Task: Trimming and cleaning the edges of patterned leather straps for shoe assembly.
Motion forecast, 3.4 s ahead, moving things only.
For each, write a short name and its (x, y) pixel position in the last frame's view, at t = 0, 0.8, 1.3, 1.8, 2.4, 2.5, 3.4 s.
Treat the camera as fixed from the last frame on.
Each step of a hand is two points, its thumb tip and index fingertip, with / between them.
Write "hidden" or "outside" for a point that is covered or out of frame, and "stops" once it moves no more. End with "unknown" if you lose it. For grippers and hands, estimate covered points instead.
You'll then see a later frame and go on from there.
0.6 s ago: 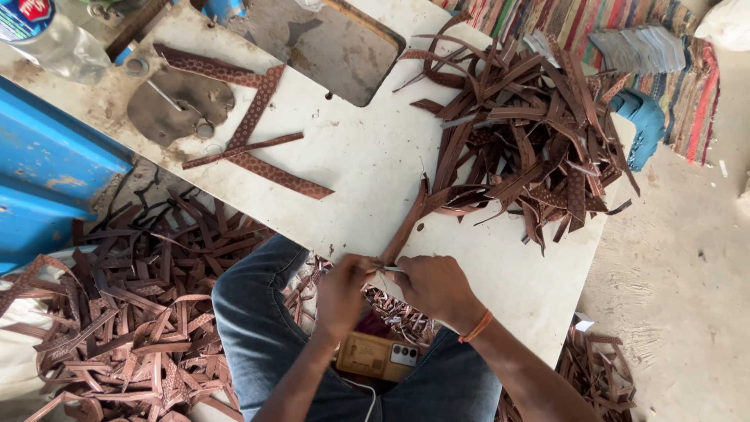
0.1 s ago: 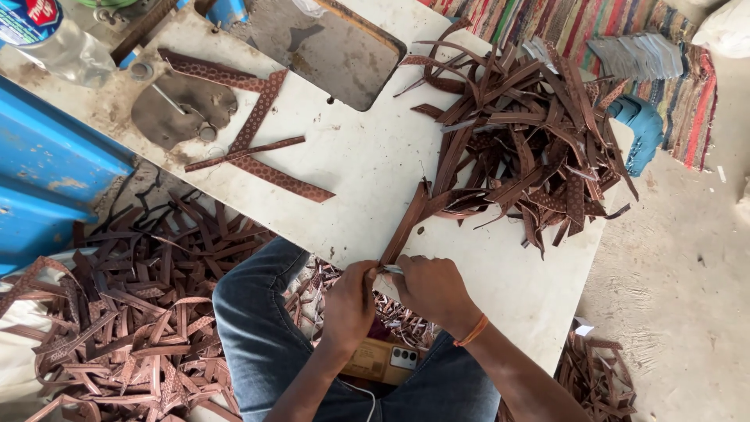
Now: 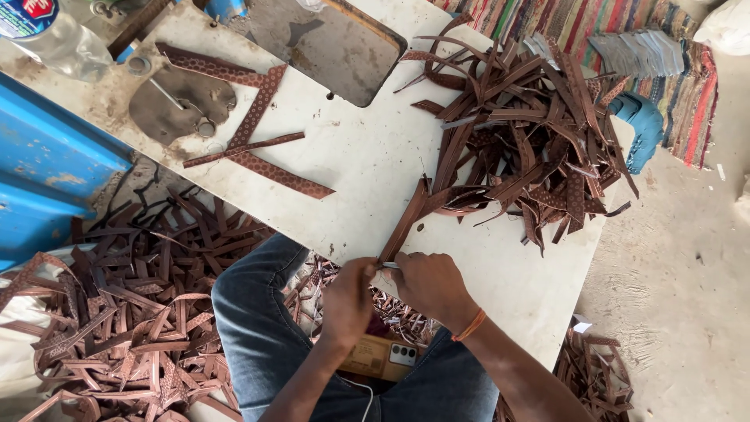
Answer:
brown leather strap: (404, 226) (404, 226) (405, 227) (376, 240) hidden hidden hidden
small metal thread snips: (390, 265) (391, 268) (390, 267) hidden hidden hidden (489, 289)
left hand: (368, 266)/(371, 259) (363, 261)/(364, 264) (360, 258)/(366, 263) (346, 279)/(355, 278) (313, 337)/(317, 340) unknown
right hand: (388, 271)/(403, 270) (389, 275)/(408, 275) (385, 274)/(402, 276) (381, 290)/(392, 289) (261, 348)/(246, 330) (318, 321)/(312, 309) (468, 282)/(460, 281)

